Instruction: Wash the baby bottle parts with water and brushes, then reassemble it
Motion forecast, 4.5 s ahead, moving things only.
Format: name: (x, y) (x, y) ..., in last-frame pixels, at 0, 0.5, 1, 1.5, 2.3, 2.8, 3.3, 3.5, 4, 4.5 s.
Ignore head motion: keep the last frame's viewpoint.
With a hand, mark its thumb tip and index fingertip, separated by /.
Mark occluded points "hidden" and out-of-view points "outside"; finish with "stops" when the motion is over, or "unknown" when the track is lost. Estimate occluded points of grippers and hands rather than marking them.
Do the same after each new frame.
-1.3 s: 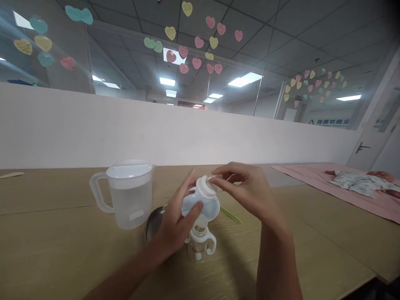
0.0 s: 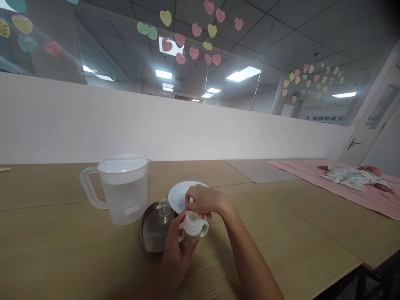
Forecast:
clear bottle cap: (164, 211) (164, 211) (164, 211) (164, 211) (183, 204) (194, 201) (190, 209) (190, 210) (194, 212) (195, 211)
left hand: (195, 235)/(187, 214) (195, 234)/(184, 211) (194, 234)/(183, 213) (192, 233)/(185, 215) (196, 244)/(190, 219) (192, 234)/(186, 216) (191, 232)/(183, 214) (193, 232)/(183, 213) (198, 236)/(186, 215) (198, 235)/(187, 217)
right hand: (189, 210)/(190, 213) (188, 226)/(185, 206) (184, 228)/(184, 202) (178, 214)/(176, 206) (154, 233)/(155, 229) (187, 206)/(185, 193) (193, 221)/(184, 209) (192, 221)/(183, 209) (200, 231)/(186, 206) (186, 224)/(191, 196)

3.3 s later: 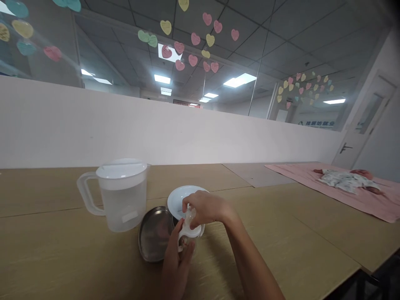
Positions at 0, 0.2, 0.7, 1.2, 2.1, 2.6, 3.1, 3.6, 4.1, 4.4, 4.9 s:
clear silicone nipple: (197, 220) (197, 220) (197, 220) (197, 220) (197, 220) (197, 220) (198, 219) (198, 218) (196, 218) (197, 218) (193, 213)
clear bottle cap: (191, 215) (191, 216) (195, 218) (196, 217) (205, 207) (203, 213) hidden hidden hidden hidden hidden
left hand: (192, 239)/(184, 220) (194, 239)/(184, 219) (199, 242)/(187, 221) stops
right hand: (194, 227)/(185, 215) (193, 227)/(184, 215) (201, 237)/(186, 212) (187, 231)/(191, 201) (206, 210)/(200, 198) (207, 211)/(200, 215) (189, 233)/(192, 227) (194, 232)/(192, 206) (208, 214)/(202, 196) (191, 234)/(194, 199) (191, 226)/(188, 210)

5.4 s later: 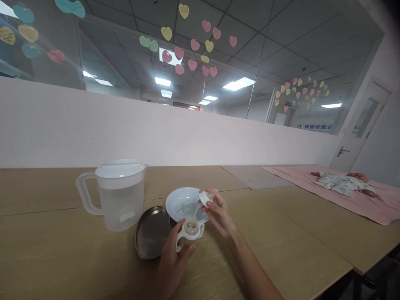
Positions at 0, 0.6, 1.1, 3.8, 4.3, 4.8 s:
white bottle collar ring: (205, 198) (214, 194) (199, 203) (181, 212) stops
clear silicone nipple: (212, 193) (221, 193) (203, 197) hidden hidden hidden
translucent lidded water pitcher: (121, 195) (121, 195) (121, 195) (122, 194) (128, 189) (147, 169)
left hand: (192, 242)/(186, 222) (192, 243)/(185, 221) (191, 245)/(186, 223) (127, 165)/(93, 161) (141, 175)/(117, 156) (161, 185)/(158, 153)
right hand: (207, 203)/(206, 192) (220, 192)/(219, 189) (199, 204)/(197, 200) (215, 198)/(214, 196) (214, 198)/(210, 198) (213, 200)/(209, 199)

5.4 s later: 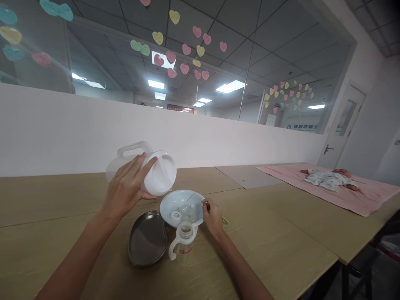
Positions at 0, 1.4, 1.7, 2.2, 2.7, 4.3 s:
translucent lidded water pitcher: (143, 173) (143, 172) (143, 173) (146, 198) (151, 195) (152, 189)
left hand: (155, 188)/(155, 160) (156, 186)/(156, 158) (156, 188)/(154, 159) (153, 189)/(143, 160) (165, 217)/(173, 176) (168, 210)/(176, 171)
right hand: (206, 204)/(201, 203) (204, 204)/(201, 208) (201, 208)/(198, 219) (194, 215)/(197, 231) (194, 215)/(197, 230) unknown

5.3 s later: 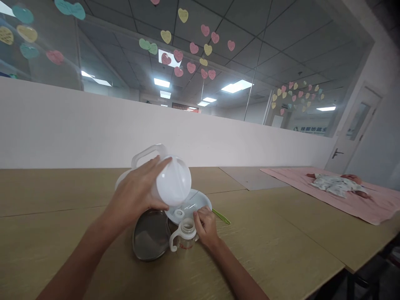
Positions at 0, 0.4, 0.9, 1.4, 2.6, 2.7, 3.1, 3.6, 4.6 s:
translucent lidded water pitcher: (156, 183) (130, 189) (121, 195) stops
yellow sponge brush with green handle: (221, 217) (221, 217) (221, 217) hidden (219, 191) (223, 186) (207, 189) (209, 187) (211, 189)
left hand: (169, 201)/(169, 160) (139, 170)/(117, 155) (126, 175)/(105, 161) (151, 175)/(127, 142) (183, 209)/(190, 200) (183, 200)/(190, 191) (188, 183)/(186, 175) (190, 179)/(182, 168) (193, 184)/(191, 173)
right hand: (196, 213)/(199, 227) (196, 213)/(197, 227) (196, 213)/(198, 227) (216, 209)/(216, 210) (222, 207)/(218, 205) (224, 204)/(220, 202) (216, 203)/(211, 204) (215, 203)/(211, 204) (220, 202)/(216, 204)

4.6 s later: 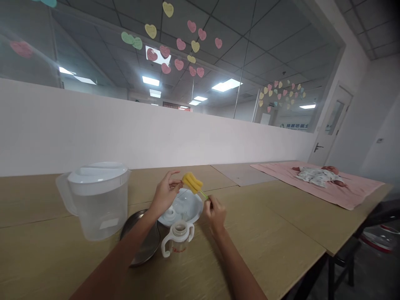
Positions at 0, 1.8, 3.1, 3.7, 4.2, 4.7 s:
clear bottle cap: (181, 207) (179, 212) (176, 193) (145, 219) stops
yellow sponge brush with green handle: (198, 188) (193, 188) (186, 196) (192, 187) (194, 187) (189, 195)
weighted bottle straw with clear disc: (176, 186) (125, 242) stops
left hand: (182, 184)/(180, 173) (181, 213)/(180, 212) (177, 190)/(181, 183) (145, 221)/(152, 215) (184, 215)/(189, 211) (172, 190)/(172, 176)
right hand: (211, 201)/(207, 203) (206, 201)/(203, 202) (199, 206)/(197, 202) (205, 200)/(203, 198) (205, 200)/(204, 198) (203, 204)/(201, 203)

